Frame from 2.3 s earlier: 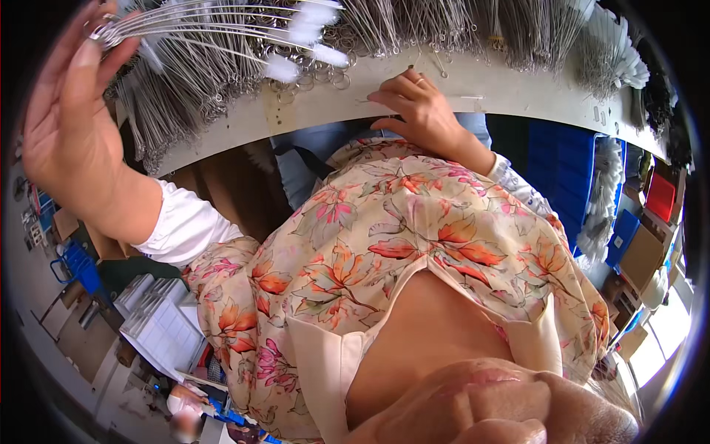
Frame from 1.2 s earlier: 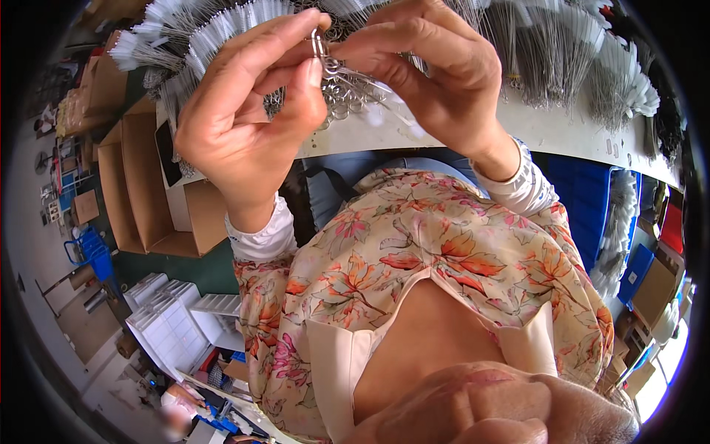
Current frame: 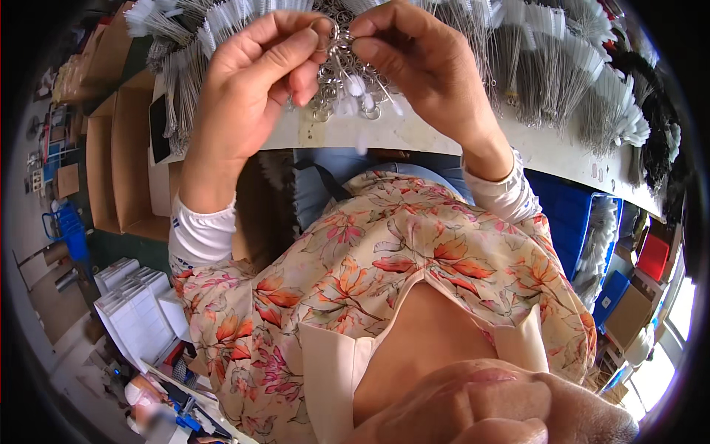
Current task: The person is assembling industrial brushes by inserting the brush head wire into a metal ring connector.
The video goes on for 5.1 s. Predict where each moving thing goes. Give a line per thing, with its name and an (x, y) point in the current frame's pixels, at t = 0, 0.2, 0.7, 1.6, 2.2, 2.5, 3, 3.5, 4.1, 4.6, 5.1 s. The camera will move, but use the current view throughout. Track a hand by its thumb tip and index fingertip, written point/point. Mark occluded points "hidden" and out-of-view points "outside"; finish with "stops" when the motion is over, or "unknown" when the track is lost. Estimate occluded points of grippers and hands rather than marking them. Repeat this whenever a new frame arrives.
bunch of wire brushes on a ring: (349, 72) (337, 82) (189, 202) hidden hidden hidden hidden hidden hidden hidden hidden
bunch of white-tipped wire brushes: hidden hidden hidden hidden hidden hidden hidden hidden outside (185, 35) outside
left hand: (304, 30)/(330, 18) (291, 39)/(304, 33) (157, 181)/(178, 174) (238, 185)/(241, 181) outside outside outside outside outside (185, 40)/(207, 45) outside
right hand: (355, 52)/(353, 42) (337, 59)/(331, 48) (326, 99)/(323, 88) (335, 131)/(333, 126) outside outside outside outside unknown

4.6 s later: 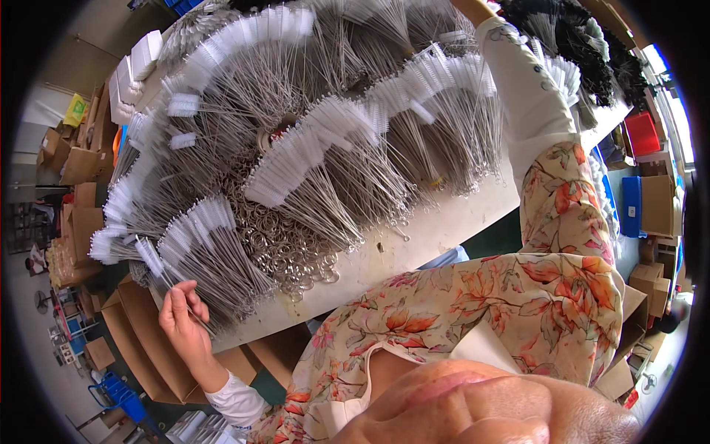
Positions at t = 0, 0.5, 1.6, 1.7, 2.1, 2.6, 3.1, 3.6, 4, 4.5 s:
bunch of white-tipped wire brushes: (172, 284) (209, 199) hidden hidden (457, 197) (395, 304) (423, 239) (375, 286) (375, 285) (351, 301)
metal ring: hidden hidden hidden hidden hidden hidden (335, 232) (337, 259) (342, 271) (347, 277)
left hand: (175, 289)/(191, 283) (214, 196)/(208, 175) (436, 171)/(433, 155) (421, 138)/(417, 119) (362, 228)/(363, 213) (378, 309)/(368, 303) (338, 253)/(331, 251) (327, 280)/(327, 270) (334, 290)/(331, 280) (336, 289)/(334, 286)
right hand: outside (192, 130)/(186, 152) unknown

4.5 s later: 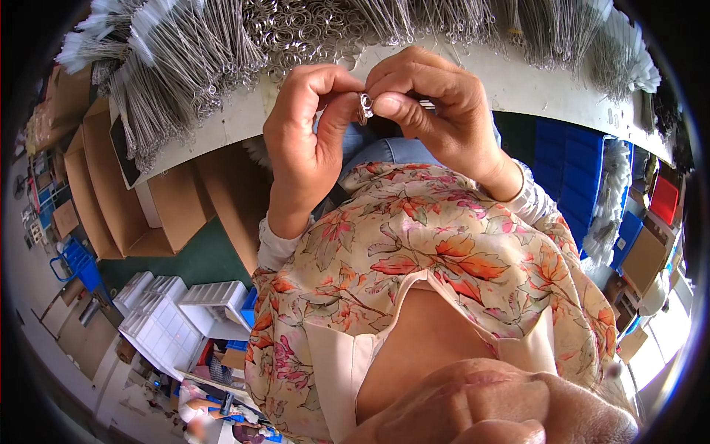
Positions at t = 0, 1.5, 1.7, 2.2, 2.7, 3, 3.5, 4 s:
bunch of white-tipped wire brushes: (383, 109) (343, 78) (355, 75) (344, 78) (447, 79) stops
metal ring: (363, 104) (333, 65) (331, 64) (320, 64) (362, 96) stops
bunch of white-tipped wire brushes: hidden hidden hidden hidden hidden (194, 48) (130, 94) (122, 96)
left hand: (356, 89)/(354, 82) (320, 78)/(318, 42) (324, 77)/(321, 42) (313, 71)/(309, 38) (211, 18)/(196, 30) (175, 15)/(176, 18) (141, 96)/(139, 103) (136, 102)/(138, 108)
right hand: (374, 113)/(375, 105) (347, 63)/(338, 69) (353, 62)/(345, 73) (342, 67)/(341, 76) (393, 75)/(384, 69) outside unknown

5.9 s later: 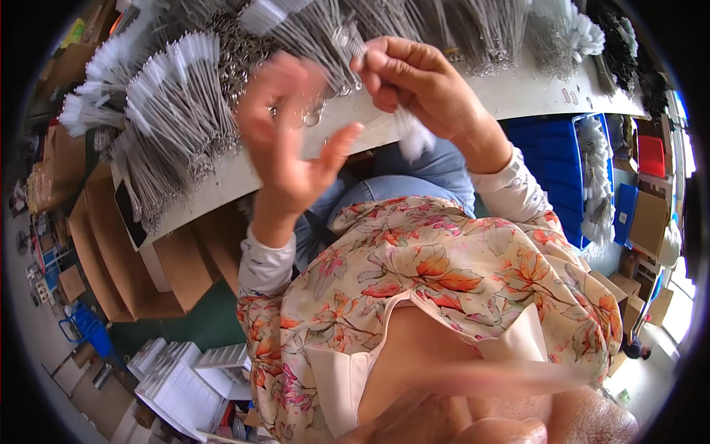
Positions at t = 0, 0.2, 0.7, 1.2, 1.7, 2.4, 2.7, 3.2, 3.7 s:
bunch of white-tipped wire brushes: (398, 108) (398, 108) (398, 108) (398, 108) (338, 142) (331, 142) (335, 149) (317, 151) (311, 152)
metal ring: hidden hidden hidden (323, 140) (314, 136) (320, 118) (320, 120) (311, 116) (291, 120)
bunch of white-tipped wire brushes: (383, 89) (377, 135) (416, 173) (483, 122) (395, 134) (358, 152) (355, 136) (379, 144) (355, 148)
left hand: (363, 123)/(307, 63) (385, 158)/(312, 32) (390, 190)/(381, 174) (326, 139)/(316, 139) (309, 144)/(313, 133) (314, 138)/(307, 107) (301, 128)/(309, 97) (294, 111)/(308, 111) (283, 120)/(289, 111)
right hand: (375, 61)/(354, 68) (339, 128)/(331, 126) (377, 169)/(381, 184) (443, 119)/(436, 116) (348, 165)/(342, 156) (335, 121)/(327, 129) (337, 137)/(329, 131) (331, 124)/(322, 120) (309, 129)/(301, 131)

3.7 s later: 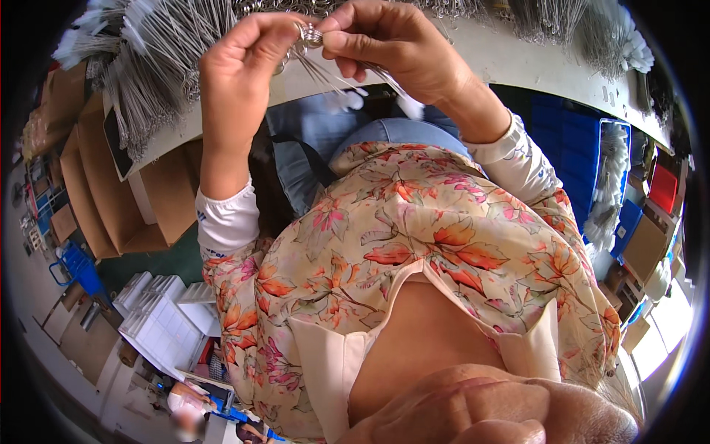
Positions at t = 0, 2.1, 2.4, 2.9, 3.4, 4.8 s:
bunch of white-tipped wire brushes: (324, 72) (192, 182) (268, 222) hidden hidden hidden
left hand: (296, 30)/(304, 23) (224, 170)/(222, 154) (282, 193)/(281, 180) (264, 182)/(258, 178) unknown
right hand: (325, 44)/(316, 46) (180, 138)/(182, 129) (292, 144)/(292, 145) (311, 131)/(311, 133) outside unknown

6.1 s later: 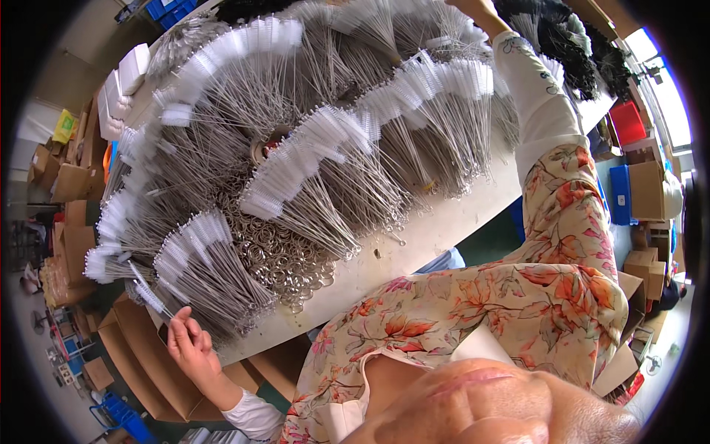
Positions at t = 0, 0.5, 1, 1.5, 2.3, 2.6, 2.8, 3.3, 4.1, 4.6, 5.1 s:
bunch of white-tipped wire brushes: (164, 307) (185, 316) (248, 265) (302, 272) (378, 277) (418, 212) (391, 234) (321, 245) (333, 261) (296, 287) (288, 293)
metal ring: hidden hidden hidden hidden hidden hidden hidden (247, 247) (283, 294) (278, 298) (276, 297)
left hand: (171, 317)/(185, 305) (189, 323)/(203, 310) (264, 247)/(256, 240) (286, 310)/(222, 293) (342, 280)/(338, 270) (268, 218)/(260, 218) (260, 224)/(252, 227) (242, 244)/(242, 239) (277, 299)/(271, 281) (280, 302)/(263, 295) (276, 300)/(262, 290)
right hand: outside/(465, 2) outside (275, 237)/(259, 226) (308, 263)/(301, 269) (365, 273)/(372, 273) (380, 232)/(377, 231) (355, 243)/(352, 239) (293, 249)/(287, 240) (307, 294)/(298, 296) (289, 291)/(285, 293) (284, 296)/(282, 294)

